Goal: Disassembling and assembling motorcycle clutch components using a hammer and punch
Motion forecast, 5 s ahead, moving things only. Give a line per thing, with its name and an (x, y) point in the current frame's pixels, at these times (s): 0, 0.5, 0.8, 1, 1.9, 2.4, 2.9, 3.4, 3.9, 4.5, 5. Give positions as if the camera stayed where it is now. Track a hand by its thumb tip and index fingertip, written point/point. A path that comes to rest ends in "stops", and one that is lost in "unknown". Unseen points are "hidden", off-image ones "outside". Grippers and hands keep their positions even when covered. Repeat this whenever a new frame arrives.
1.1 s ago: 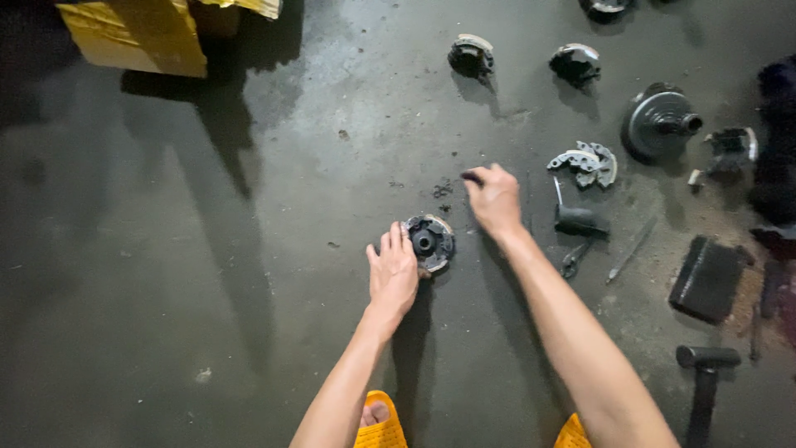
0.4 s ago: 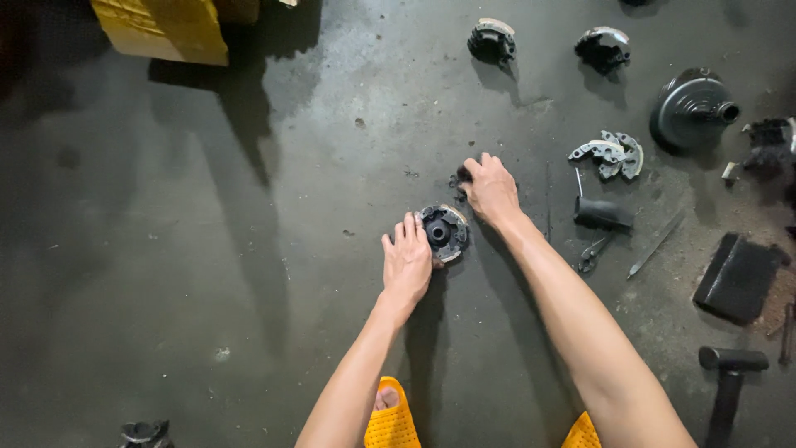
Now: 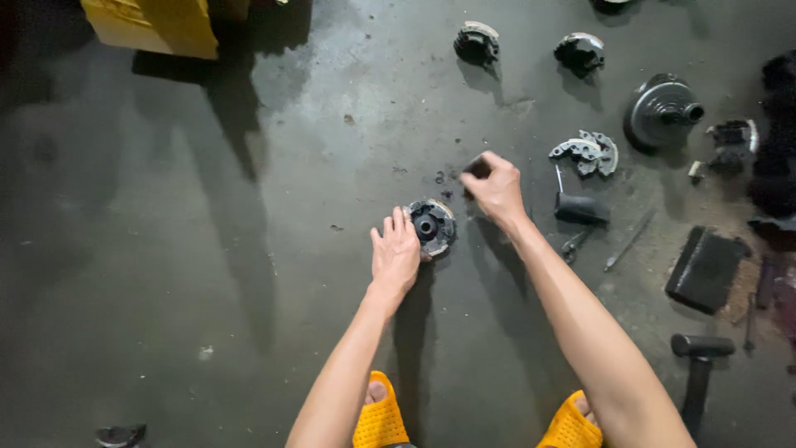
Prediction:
dark metal pliers: (573, 245) (573, 245) (573, 245) (573, 245) (573, 245) (573, 245) (573, 245) (573, 245) (573, 245) (570, 241) (687, 220)
left hand: (428, 258)/(405, 213) (430, 260)/(406, 213) (429, 259)/(405, 212) (429, 260)/(405, 212) (437, 262)/(415, 213) (420, 241)/(403, 211) (374, 248)/(369, 233) (409, 197)/(405, 185) (440, 175)/(440, 169) (450, 161)/(448, 153) (454, 174)/(449, 175)
right hand: (464, 179)/(469, 174) (456, 232)/(454, 227) (453, 232)/(455, 224) (453, 233)/(456, 228) (453, 182)/(456, 172) (456, 189)/(459, 178) (419, 243)/(419, 240) (420, 243)/(422, 237) (477, 227)/(477, 221) (572, 210)/(625, 220) (733, 183)/(721, 184)

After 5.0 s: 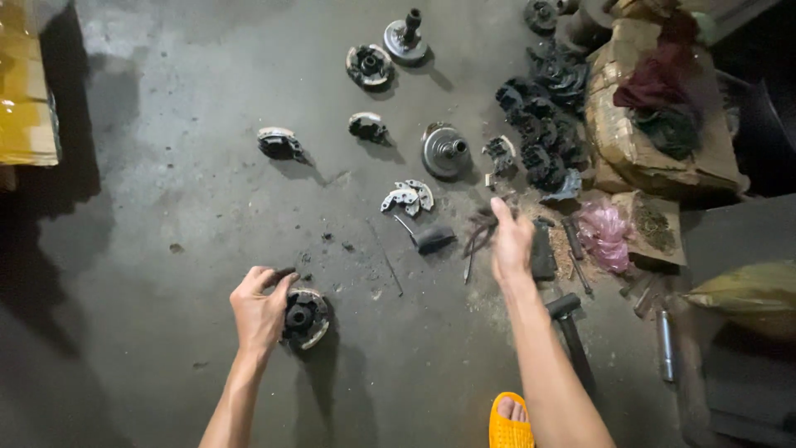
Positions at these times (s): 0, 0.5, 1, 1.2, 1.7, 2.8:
dark metal pliers: (481, 231) (341, 274) (298, 308) (298, 309) (301, 305) (336, 303)
left hand: (297, 277)/(292, 280) (271, 294)/(271, 292) (281, 300)/(274, 301) (280, 302)/(275, 303) (282, 301)/(277, 305) (269, 299)/(268, 308)
right hand: (488, 199)/(486, 199) (339, 289)/(343, 302) (299, 315)/(317, 334) (297, 313)/(319, 333) (301, 310)/(318, 334) (335, 313)/(343, 319)

